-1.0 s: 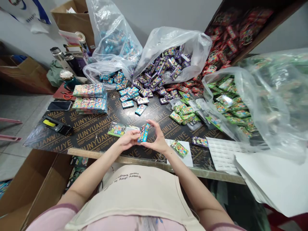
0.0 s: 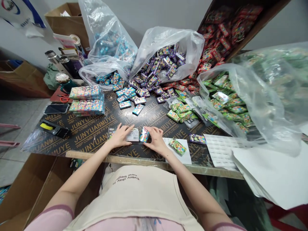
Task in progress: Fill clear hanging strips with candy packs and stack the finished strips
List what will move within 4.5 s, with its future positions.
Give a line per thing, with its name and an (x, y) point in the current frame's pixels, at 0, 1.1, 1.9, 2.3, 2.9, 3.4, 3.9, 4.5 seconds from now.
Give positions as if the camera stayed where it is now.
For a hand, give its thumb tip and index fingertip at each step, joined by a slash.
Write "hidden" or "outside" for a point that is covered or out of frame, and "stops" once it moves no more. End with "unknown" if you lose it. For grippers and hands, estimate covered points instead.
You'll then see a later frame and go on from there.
purple candy pack: hidden hidden hidden hidden (145, 122) (142, 133) hidden hidden
left hand: (130, 143)/(134, 125) (133, 141)/(138, 126) (134, 139)/(137, 120) (133, 140)/(135, 129) (132, 137)/(132, 118) (133, 139)/(137, 119) (138, 140)/(143, 127) (140, 143)/(141, 130)
right hand: (145, 143)/(144, 128) (145, 141)/(143, 127) (144, 124)/(142, 113) (155, 106)/(149, 101) (144, 126)/(148, 113) (142, 140)/(137, 125) (164, 103)/(164, 97) (180, 90)/(178, 92)

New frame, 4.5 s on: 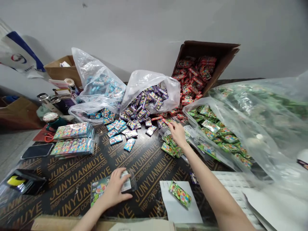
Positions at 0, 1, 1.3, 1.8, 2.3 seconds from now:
red candy pack: (163, 123) (137, 177) (135, 187) hidden hidden
left hand: (131, 195)/(132, 174) (120, 199)/(122, 169) (121, 198)/(121, 168) (124, 196)/(122, 166) (138, 192)/(134, 173)
right hand: (167, 123)/(166, 124) (136, 188)/(135, 167) (133, 201)/(130, 175) (151, 159)/(153, 150) (136, 179)/(137, 185)

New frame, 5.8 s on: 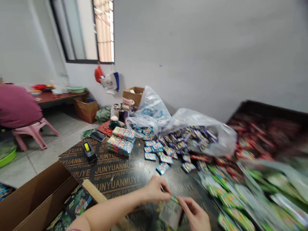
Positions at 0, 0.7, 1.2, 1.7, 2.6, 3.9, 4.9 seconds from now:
clear hanging strip with green header: (170, 214) (174, 223) (173, 222) (172, 222) (170, 222) (142, 196) (174, 223)
left hand: (172, 198)/(173, 195) (172, 203)/(176, 205) (171, 202)/(175, 205) (171, 202)/(176, 205) (173, 205)/(168, 204) (138, 219)/(155, 211) (173, 205)/(175, 207)

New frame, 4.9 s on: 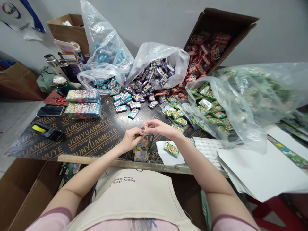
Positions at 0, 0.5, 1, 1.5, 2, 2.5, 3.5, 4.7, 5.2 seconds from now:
clear hanging strip with green header: (143, 148) (145, 148) (141, 144) (85, 108) (80, 106) stops
clear hanging strip with green header: hidden hidden hidden hidden hidden (185, 120) (137, 125) (132, 147) (130, 142)
left hand: (142, 136)/(144, 137) (148, 136)/(145, 136) (142, 143)/(141, 139) (90, 113)/(92, 108) (104, 120)/(100, 108) (124, 123)/(120, 116) (122, 125)/(134, 125) (137, 137)/(141, 139) (133, 133)/(139, 136)
right hand: (143, 131)/(147, 132) (146, 133)/(148, 134) (148, 125)/(150, 122) (156, 128)/(155, 127) (188, 128)/(192, 122) (183, 121)/(180, 116) (142, 121)/(142, 127) (137, 131)/(140, 123) (138, 131)/(139, 124)

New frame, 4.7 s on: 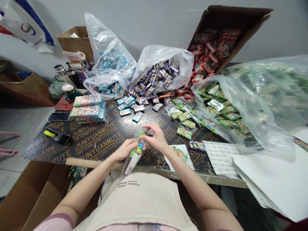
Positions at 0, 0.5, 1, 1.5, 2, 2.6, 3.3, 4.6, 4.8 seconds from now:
clear hanging strip with green header: (136, 153) (134, 147) (133, 150) (136, 151) (136, 147) (136, 137) (146, 145) (144, 153) (145, 153)
left hand: (140, 143)/(144, 144) (136, 138)/(142, 141) (139, 145)/(144, 145) (140, 143)/(143, 140) (141, 144)/(141, 138) (137, 131)/(136, 133) (144, 142)/(144, 138) (142, 144)/(142, 144) (143, 143)/(143, 143)
right hand: (140, 136)/(143, 128) (141, 136)/(143, 129) (141, 143)/(140, 135) (139, 138)/(143, 134) (142, 133)/(144, 125) (138, 144)/(137, 138) (148, 136)/(148, 135) (148, 142)/(148, 141) (151, 144)/(147, 142)

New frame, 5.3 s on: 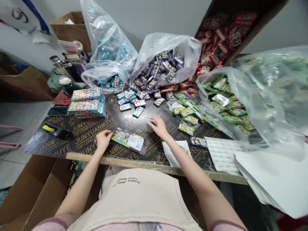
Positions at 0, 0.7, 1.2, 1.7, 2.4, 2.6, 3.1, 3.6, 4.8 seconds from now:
clear hanging strip with green header: (128, 140) (122, 138) (121, 139) (122, 137) (120, 138) (120, 139) (121, 139) (125, 138) (129, 140)
blue candy pack: (138, 112) (146, 124) (141, 135) hidden hidden hidden hidden hidden hidden
purple candy pack: (140, 103) (140, 103) (140, 103) (140, 103) (137, 133) (137, 135) (142, 136) (143, 135) hidden
left hand: (113, 131)/(112, 131) (134, 146)/(136, 129) (135, 145)/(138, 128) (135, 143)/(136, 123) (136, 128)/(135, 130) (139, 130)/(136, 134) (131, 147)/(133, 127) (134, 145)/(133, 124) (141, 144)/(139, 128)
right hand: (148, 122)/(149, 118) (146, 131)/(148, 119) (142, 144)/(141, 130) (139, 133)/(138, 122) (141, 124)/(134, 133) (139, 141)/(140, 124) (143, 143)/(143, 129) (142, 142)/(146, 125) (162, 97)/(161, 96)

